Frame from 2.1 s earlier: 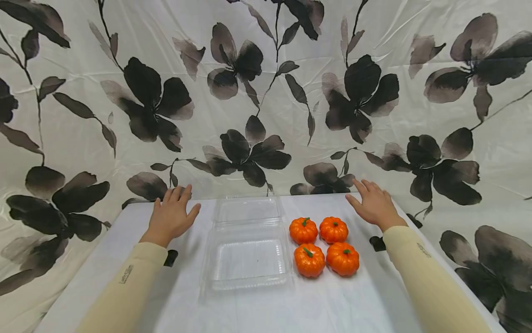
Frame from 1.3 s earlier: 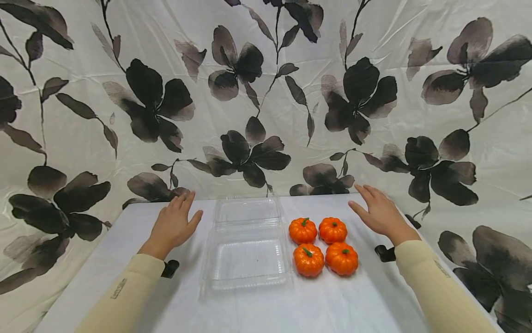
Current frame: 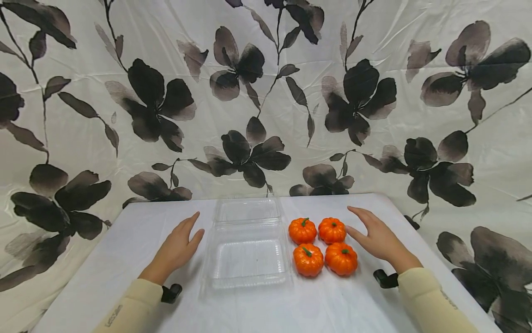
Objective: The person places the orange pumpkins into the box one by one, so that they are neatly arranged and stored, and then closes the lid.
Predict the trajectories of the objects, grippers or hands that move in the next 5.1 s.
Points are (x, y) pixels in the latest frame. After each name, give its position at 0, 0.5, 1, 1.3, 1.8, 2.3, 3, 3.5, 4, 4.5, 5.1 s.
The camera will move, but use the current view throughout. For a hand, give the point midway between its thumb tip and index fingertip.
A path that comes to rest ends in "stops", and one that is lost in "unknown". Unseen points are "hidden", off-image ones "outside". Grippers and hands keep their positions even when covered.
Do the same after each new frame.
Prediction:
small orange pumpkin: (341, 259) (341, 259) (341, 259) (341, 259) (341, 259) (341, 257) (341, 252) (335, 238) (321, 234) (308, 233) (287, 234)
left hand: (194, 219) (195, 226) (201, 229) (202, 231) stops
right hand: (337, 217) (334, 228) (330, 237) (329, 243) (326, 249) (325, 252) (327, 246) (320, 232) (307, 229) (292, 228) (273, 231)

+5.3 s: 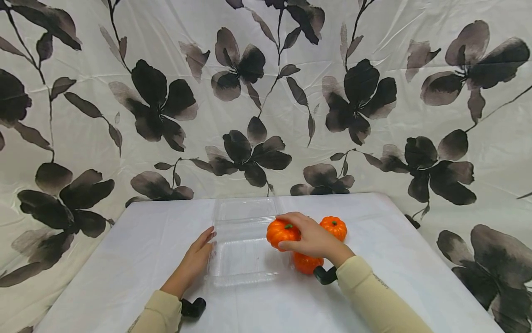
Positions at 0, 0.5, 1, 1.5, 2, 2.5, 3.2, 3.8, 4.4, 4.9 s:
small orange pumpkin: (283, 234) (271, 240) (260, 244) (251, 249) (243, 254) (237, 259) (231, 262) stops
right hand: (269, 230) (256, 235) (247, 239) (237, 244) (230, 250) (223, 253) (217, 259) (217, 259) (225, 254) (236, 246)

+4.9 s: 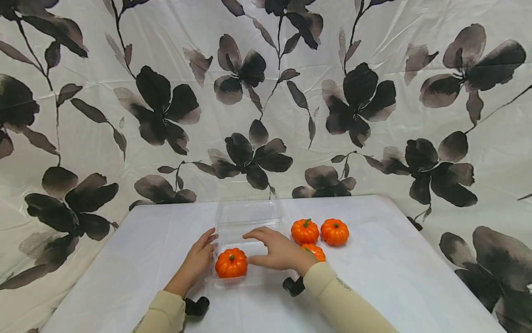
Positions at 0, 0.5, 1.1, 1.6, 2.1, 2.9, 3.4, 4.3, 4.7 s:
right hand: (238, 247) (252, 242) (272, 240) (284, 242) (292, 248) (295, 255) (295, 257) (295, 256) (297, 252)

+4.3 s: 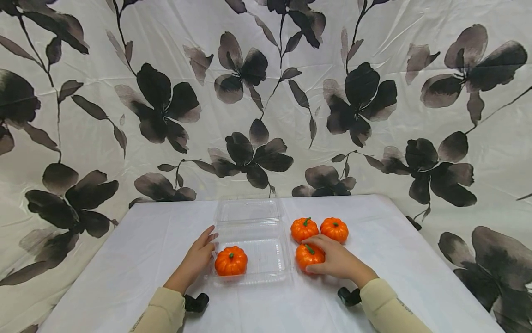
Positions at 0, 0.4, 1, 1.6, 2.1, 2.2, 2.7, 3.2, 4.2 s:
small orange pumpkin: (310, 258) (312, 253) (313, 246) (310, 243) (304, 240) (302, 240) (291, 240) (283, 242) (267, 252)
right hand: (295, 255) (297, 251) (299, 245) (295, 240) (289, 238) (288, 237) (277, 238) (269, 241) (254, 249)

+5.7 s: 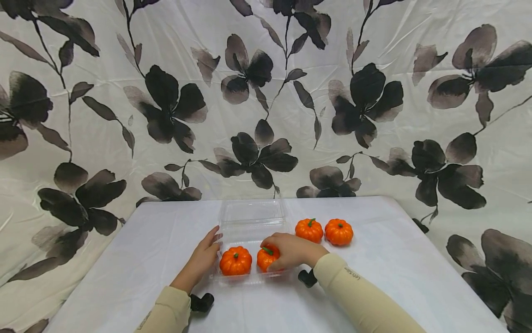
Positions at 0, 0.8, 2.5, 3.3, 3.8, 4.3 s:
right hand: (257, 257) (258, 255) (296, 231) (314, 226) (320, 226) (324, 226)

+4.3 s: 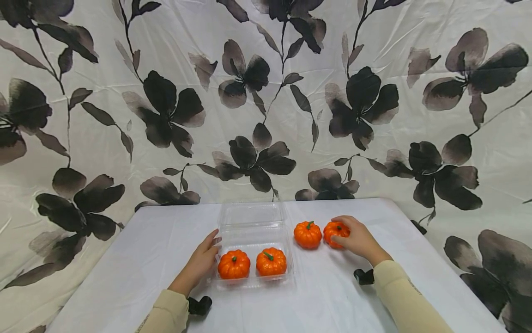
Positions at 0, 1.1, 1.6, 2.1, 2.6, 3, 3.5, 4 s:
small orange pumpkin: (337, 234) (336, 234) (336, 235) (336, 236) (337, 236) (334, 236) (327, 235) (319, 233)
right hand: (323, 228) (322, 227) (322, 229) (323, 229) (322, 229) (317, 229) (318, 224) (313, 221)

